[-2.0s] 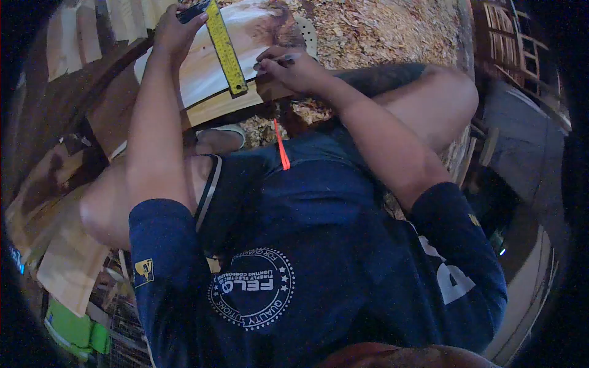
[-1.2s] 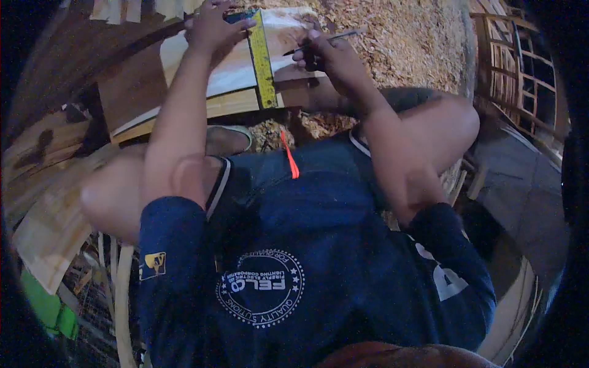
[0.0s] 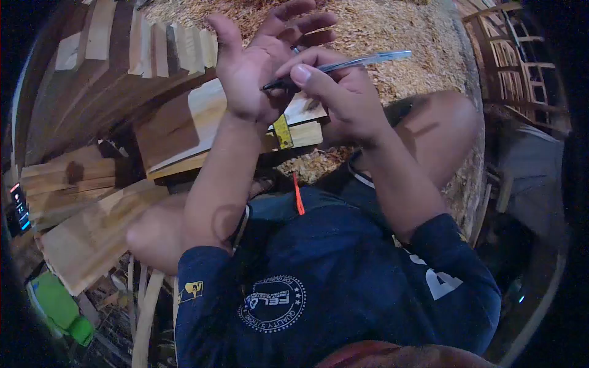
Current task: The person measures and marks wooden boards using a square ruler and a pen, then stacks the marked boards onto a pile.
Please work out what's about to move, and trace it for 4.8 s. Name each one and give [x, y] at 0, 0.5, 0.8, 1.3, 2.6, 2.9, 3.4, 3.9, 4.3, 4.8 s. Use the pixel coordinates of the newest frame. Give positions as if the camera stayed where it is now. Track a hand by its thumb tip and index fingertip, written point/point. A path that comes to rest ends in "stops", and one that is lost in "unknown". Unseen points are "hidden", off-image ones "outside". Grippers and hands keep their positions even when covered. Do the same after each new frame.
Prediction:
yellow try square with dark handle: [281, 125] [281, 125] [281, 125] [281, 125] [281, 125] [281, 125] [281, 125] [281, 125] [281, 125] [273, 100]
clear ballpoint pen: [337, 66] [350, 59] [389, 50] [432, 68] [331, 62] [338, 61] [342, 60] [334, 47] [350, 40] [390, 87]
left hand: [202, 27]/[293, 2] [215, 22]/[298, 1] [327, 48]/[316, 36] [327, 43]/[313, 40] [179, 15]/[265, 6] [177, 15]/[265, 6] [169, 17]/[261, 8] [172, 21]/[266, 7] [189, 15]/[269, 0] [253, 85]/[244, 67]
right hand: [296, 75]/[283, 76] [317, 55]/[299, 52] [362, 45]/[342, 34] [386, 67]/[366, 48] [217, 111]/[227, 87] [225, 114]/[233, 89] [210, 114]/[224, 91] [216, 102]/[223, 84] [257, 104]/[256, 94] [369, 91]/[363, 96]

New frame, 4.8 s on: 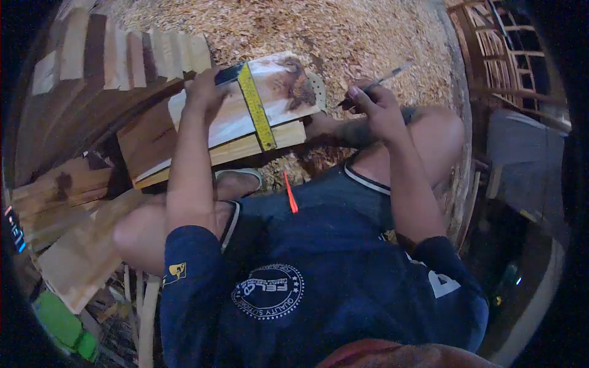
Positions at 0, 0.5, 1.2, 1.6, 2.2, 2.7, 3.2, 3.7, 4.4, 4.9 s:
yellow try square with dark handle: [254, 101] [278, 86] [280, 85] [280, 85] [280, 84] [279, 83] [281, 84] [280, 83] [280, 84] [271, 62]
clear ballpoint pen: [374, 85] [354, 82] [341, 79] [324, 72] [304, 55] [310, 92] [318, 121] [307, 93] [307, 100] [330, 85]
left hand: [232, 88]/[223, 70] [259, 62]/[252, 47] [256, 61]/[254, 49] [257, 62]/[250, 49] [258, 60]/[252, 47] [256, 60]/[250, 48] [256, 61]/[248, 47] [257, 60]/[250, 43] [257, 60]/[251, 46] [233, 48]/[218, 39]
right hand: [351, 89]/[346, 94] [338, 86]/[334, 91] [323, 79]/[318, 77] [310, 72]/[305, 70] [288, 52]/[285, 53] [297, 92]/[295, 85] [309, 122]/[305, 118] [299, 97]/[305, 101] [301, 104]/[304, 104] [310, 81]/[319, 68]

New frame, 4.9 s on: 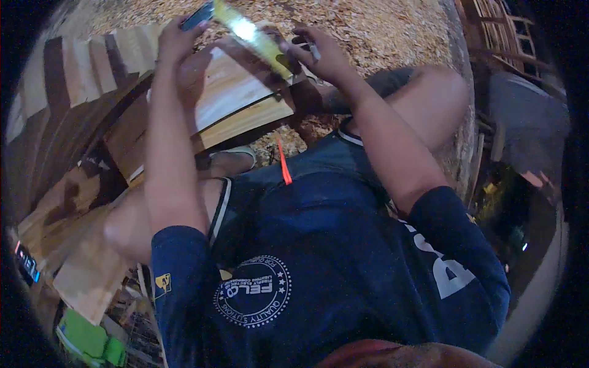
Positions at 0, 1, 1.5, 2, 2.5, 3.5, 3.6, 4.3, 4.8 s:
yellow try square with dark handle: [247, 33] outside outside outside outside [235, 74] [233, 74] [266, 79] [266, 77]
clear ballpoint pen: [313, 50] hidden hidden hidden hidden hidden hidden [331, 52] [299, 50]
pale board with dark knot: [207, 97] [164, 120] [49, 299] [98, 290] [113, 271] [92, 270] stops
left hand: [202, 26]/[186, 21] [185, 96]/[163, 72] unknown
right hand: [289, 47]/[299, 32] [307, 17]/[316, 18] [290, 17]/[302, 16] [288, 30]/[305, 27] [294, 34]/[310, 34] [250, 112]/[267, 91] [246, 117]/[265, 96] [316, 45]/[317, 52] [281, 48]/[281, 48]

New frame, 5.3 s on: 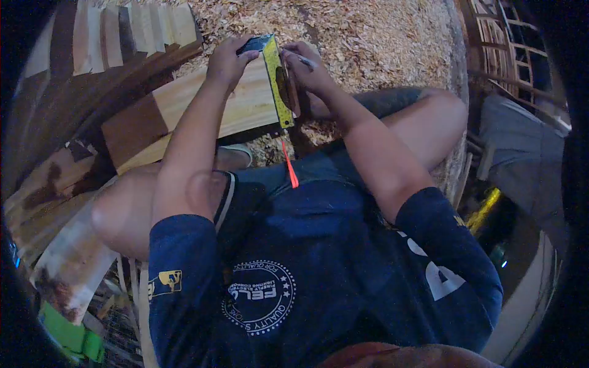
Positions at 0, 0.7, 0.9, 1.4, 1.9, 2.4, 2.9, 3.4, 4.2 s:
yellow try square with dark handle: [276, 78] [276, 77] [277, 77] [277, 78] [277, 78] [276, 78] [291, 46] [313, 39] [302, 72]
clear ballpoint pen: [302, 60] [312, 111] [312, 108] [299, 42] [310, 109] [301, 41] hidden hidden hidden
yellowish wooden board: [207, 109] [207, 109] [207, 109] [207, 109] [207, 109] [207, 109] [207, 109] [192, 105] [206, 122]
left hand: [257, 56]/[252, 36] [258, 53]/[252, 35] [257, 53]/[252, 35] [258, 54]/[251, 36] [258, 53]/[252, 37] [257, 54]/[250, 37] [274, 51]/[271, 27] [238, 105]/[227, 65] [260, 121]/[255, 92]
right hand: [286, 55]/[284, 50] [299, 113]/[299, 110] [299, 115]/[302, 115] [284, 45]/[284, 46] [299, 116]/[300, 111] [287, 48]/[287, 52] [287, 63]/[292, 46] [303, 59]/[318, 51] [295, 103]/[303, 98]

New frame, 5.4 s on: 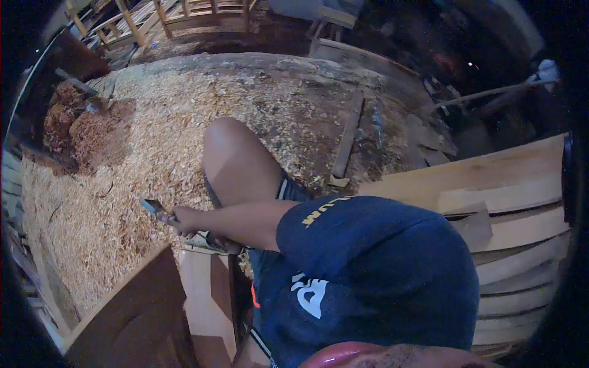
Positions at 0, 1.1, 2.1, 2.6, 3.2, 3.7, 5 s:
yellow try square with dark handle: [162, 214] [163, 241] [164, 248] [155, 233] [159, 239] [171, 254] [207, 281]
clear ballpoint pen: hidden hidden hidden hidden [164, 247] [184, 263] [93, 302]
yellowish wooden board: [129, 317] [126, 297] [190, 334] [204, 298] [200, 297] [204, 307] [204, 307]
left hand: [132, 301]/[122, 298] [130, 326]/[123, 324] outside [219, 357]/[220, 354] [211, 339]/[214, 335] [218, 336]/[209, 333] unknown
right hand: [162, 222]/[171, 225] [157, 259]/[158, 253] [160, 270]/[154, 255] [160, 260]/[163, 251] [161, 263]/[159, 255] [180, 263]/[173, 256] [105, 328]/[89, 309]

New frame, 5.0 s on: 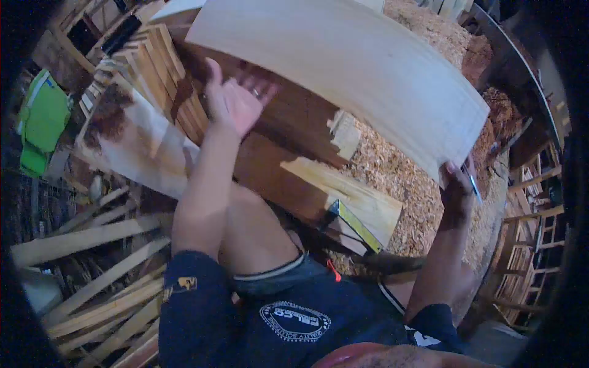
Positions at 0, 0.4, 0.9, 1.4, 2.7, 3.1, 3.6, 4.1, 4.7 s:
clear ballpoint pen: [473, 186] [444, 226] [420, 223] [411, 215] [410, 211] [406, 214] [422, 226] [413, 221] [410, 219]
long pale curved board: [345, 69] [347, 138] [336, 164] [331, 166] [323, 165] [333, 171] [348, 190] [342, 183] [342, 182]
left hand: [212, 60]/[247, 62] [225, 88]/[230, 88] [250, 137]/[246, 127] [249, 131]/[250, 128] [251, 138]/[247, 133] [264, 133]/[259, 124] [320, 161]/[322, 150] [335, 165]/[340, 156] [334, 164]/[339, 155]
right hand: [450, 165]/[450, 139] [427, 210]/[434, 197] [428, 205]/[423, 200] [405, 208]/[410, 200] [400, 206]/[405, 199] [400, 209]/[404, 205] [411, 217]/[409, 218] [404, 215]/[403, 213] [403, 214]/[403, 212]

